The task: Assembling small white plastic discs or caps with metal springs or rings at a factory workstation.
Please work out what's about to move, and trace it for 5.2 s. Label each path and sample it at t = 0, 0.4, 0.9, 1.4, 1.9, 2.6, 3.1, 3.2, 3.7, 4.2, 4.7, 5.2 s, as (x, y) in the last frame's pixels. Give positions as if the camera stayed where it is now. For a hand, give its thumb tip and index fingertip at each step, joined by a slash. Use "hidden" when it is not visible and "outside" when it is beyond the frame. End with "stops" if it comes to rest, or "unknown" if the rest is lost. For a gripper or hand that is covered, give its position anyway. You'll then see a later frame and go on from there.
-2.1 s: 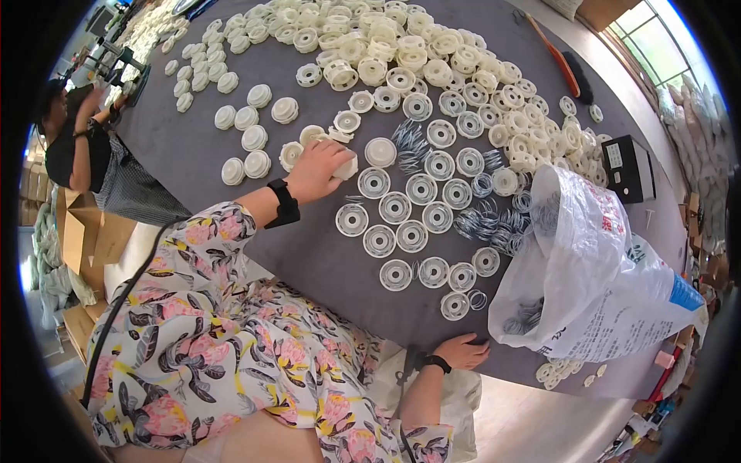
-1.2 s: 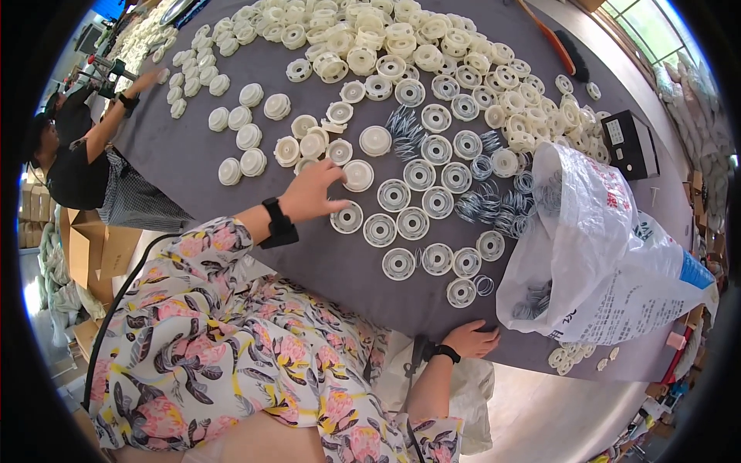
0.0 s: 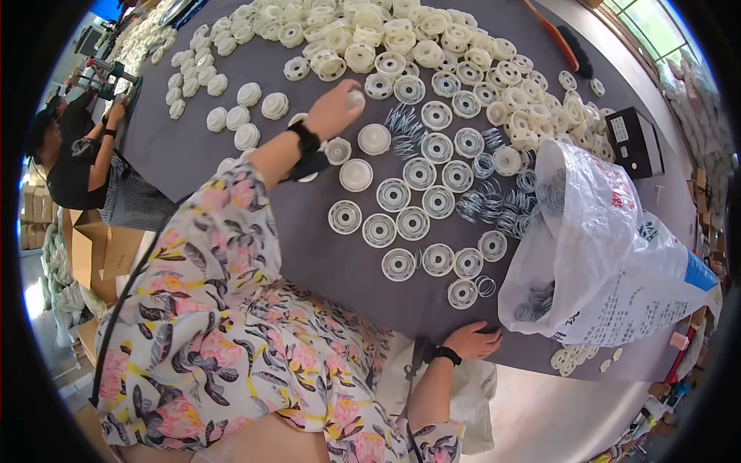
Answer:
white plastic cap: (355, 101) (291, 212) (348, 220) stops
white plastic cap: (304, 169) (304, 169) (304, 169) (304, 169) (306, 170) (374, 233) stops
white plastic cap: (310, 146) (310, 146) (310, 146) (310, 146) (310, 146) (308, 190) (314, 208) (314, 208) (311, 210) (315, 202) (315, 202) (309, 206)
white disc with spring: (398, 264) (398, 264) (398, 264) (398, 264) (398, 264) (398, 264) (398, 264) (398, 264) (398, 264) (398, 264) (348, 266) (342, 265)
left hand: (357, 112)/(356, 95) (298, 223)/(296, 194) (346, 236)/(354, 206) (345, 230)/(350, 201) (308, 193)/(309, 176) (366, 218)/(371, 206) (370, 245)/(386, 221) (369, 243)/(386, 219) (307, 225)/(315, 197) (365, 265)/(385, 239) (336, 280)/(357, 262) (313, 218)/(318, 188)

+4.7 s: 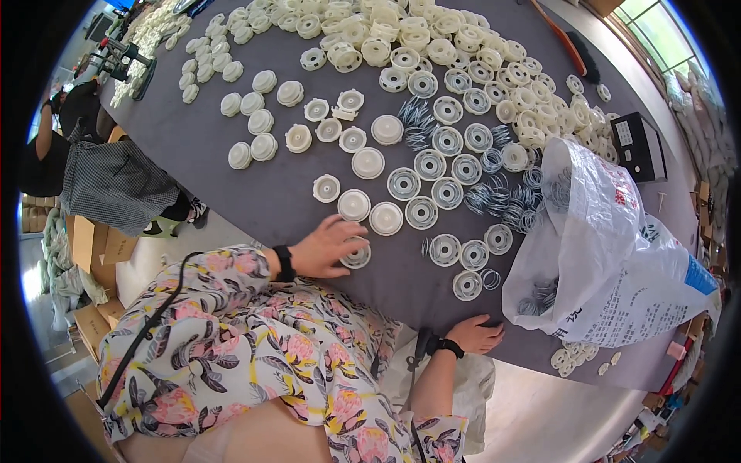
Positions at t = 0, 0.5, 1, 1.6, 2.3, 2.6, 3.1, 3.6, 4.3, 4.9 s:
white plastic cap: (326, 188) (319, 191) (345, 250) stops
white plastic cap: (352, 140) (352, 140) (352, 140) (352, 140) (352, 140) (355, 138) (404, 177) (404, 187) (372, 171) (365, 169)
white plastic cap: (350, 101) (350, 101) (350, 101) (350, 101) (350, 101) (350, 101) (350, 101) (350, 101) (350, 101) (373, 118)
left hand: (342, 266)/(364, 248) (323, 203)/(330, 174) (347, 255)/(352, 241) (329, 261)/(348, 252) (359, 165)/(369, 141) (354, 147)/(356, 127) (406, 181)/(417, 157) (398, 201)/(418, 179) (368, 181)/(379, 162) (379, 130)/(380, 102)

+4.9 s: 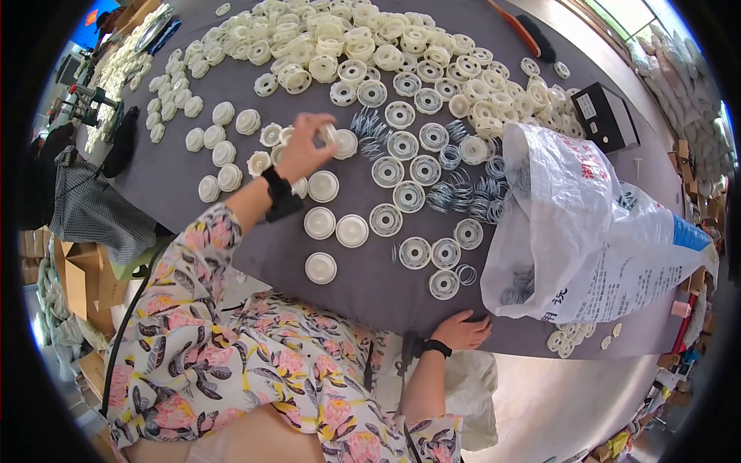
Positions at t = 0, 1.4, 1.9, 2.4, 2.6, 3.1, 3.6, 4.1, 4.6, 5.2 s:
white plastic cap: (326, 135) (384, 225) (384, 225) (384, 225) (384, 225) (384, 225) (384, 225) (382, 228) (376, 242) (376, 242)
white plastic cap: (288, 135) (288, 135) (288, 135) (288, 135) (288, 135) (352, 163) (413, 199) (408, 203) (362, 212) (362, 212)
white plastic cap: (280, 154) (280, 154) (280, 154) (280, 154) (280, 154) (280, 154) (280, 154) (280, 154) (283, 158) (390, 163)
white disc with spring: (386, 220) (386, 220) (386, 220) (386, 220) (386, 220) (386, 220) (386, 220) (381, 228) (378, 242) hidden
white disc with spring: (415, 252) (415, 252) (414, 254) (398, 270) (380, 274) stops
left hand: (334, 146)/(332, 119) (357, 223)/(363, 218) (400, 256)/(414, 250) (384, 276)/(405, 260) (361, 228)/(371, 213) (353, 175)/(355, 152) (410, 198)/(414, 183) (400, 206)/(410, 199) (301, 158)/(299, 138) (388, 175)/(390, 152)

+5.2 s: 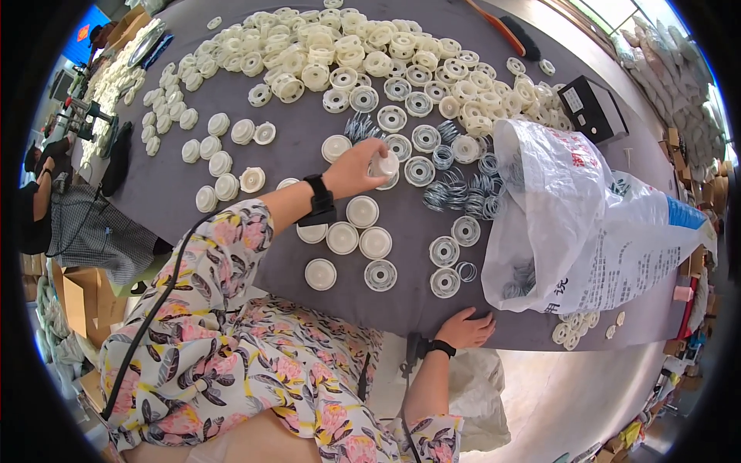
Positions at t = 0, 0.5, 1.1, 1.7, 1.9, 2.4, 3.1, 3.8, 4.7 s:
white plastic cap: (384, 164) (381, 178) (386, 190) (319, 174) stops
white plastic cap: (264, 133) (264, 133) (264, 133) (265, 132) (291, 132) (398, 146) (375, 188) (347, 183) (347, 183)
white plastic cap: (251, 179) (251, 179) (251, 179) (251, 179) (251, 179) (251, 179) (251, 179) (252, 177) (424, 179)
white disc with spring: (384, 176) (390, 190) (387, 192) hidden hidden hidden hidden hidden hidden
white disc with spring: (396, 147) (396, 147) (396, 147) (396, 147) (396, 147) (396, 147) (375, 191) hidden hidden
left hand: (383, 177)/(384, 155) (378, 191)/(385, 174) (378, 198)/(391, 187) (269, 139)/(272, 122) (299, 139)/(298, 124) (403, 143)/(408, 134) (372, 176)/(379, 171) (260, 173)/(252, 157) (430, 191)/(425, 174)

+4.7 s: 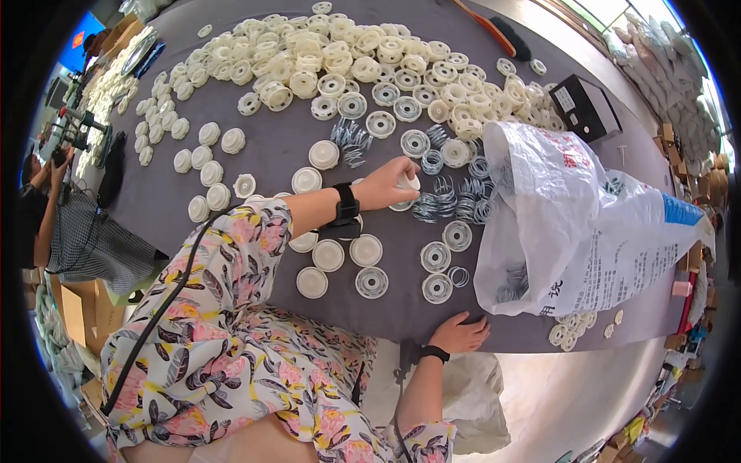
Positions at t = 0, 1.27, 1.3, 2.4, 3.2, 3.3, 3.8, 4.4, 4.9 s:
white plastic cap: (408, 183) (365, 197) stops
white plastic cap: (244, 185) (244, 185) (244, 185) (246, 182) (371, 281) (372, 282) (380, 283) (363, 242) (363, 242)
white disc with spring: (401, 199) (345, 205) (343, 206) hidden hidden hidden hidden hidden hidden
left hand: (416, 194)/(410, 177) (361, 211)/(368, 194) (360, 211)/(367, 194) (250, 189)/(243, 173) (362, 294)/(375, 282) (361, 296)/(373, 285) (374, 294)/(388, 283) (274, 216)/(273, 189) (324, 163)/(319, 132)

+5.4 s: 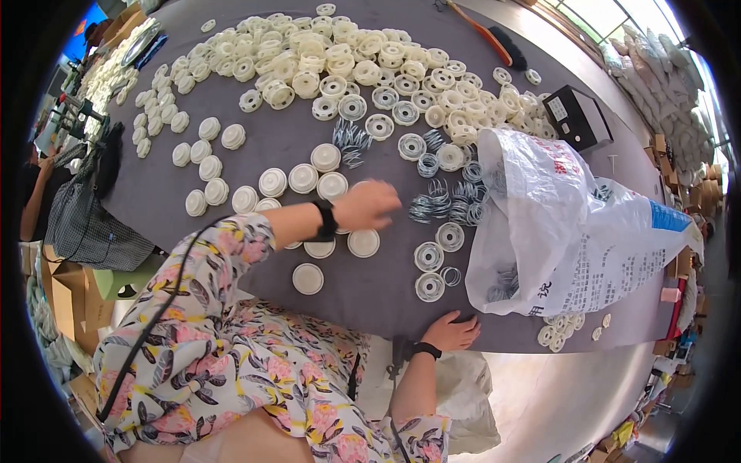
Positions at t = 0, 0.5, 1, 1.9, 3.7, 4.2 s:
left hand: (386, 223)/(397, 208) (437, 251)/(454, 239) (367, 117)/(363, 98) (392, 206)/(402, 202) (393, 355)/(395, 351) (440, 390)/(437, 385)
right hand: (460, 313)/(477, 317) (459, 316)/(478, 321) (457, 316)/(475, 320) (452, 309)/(473, 313) (451, 384)/(446, 375) (427, 391)/(421, 382)

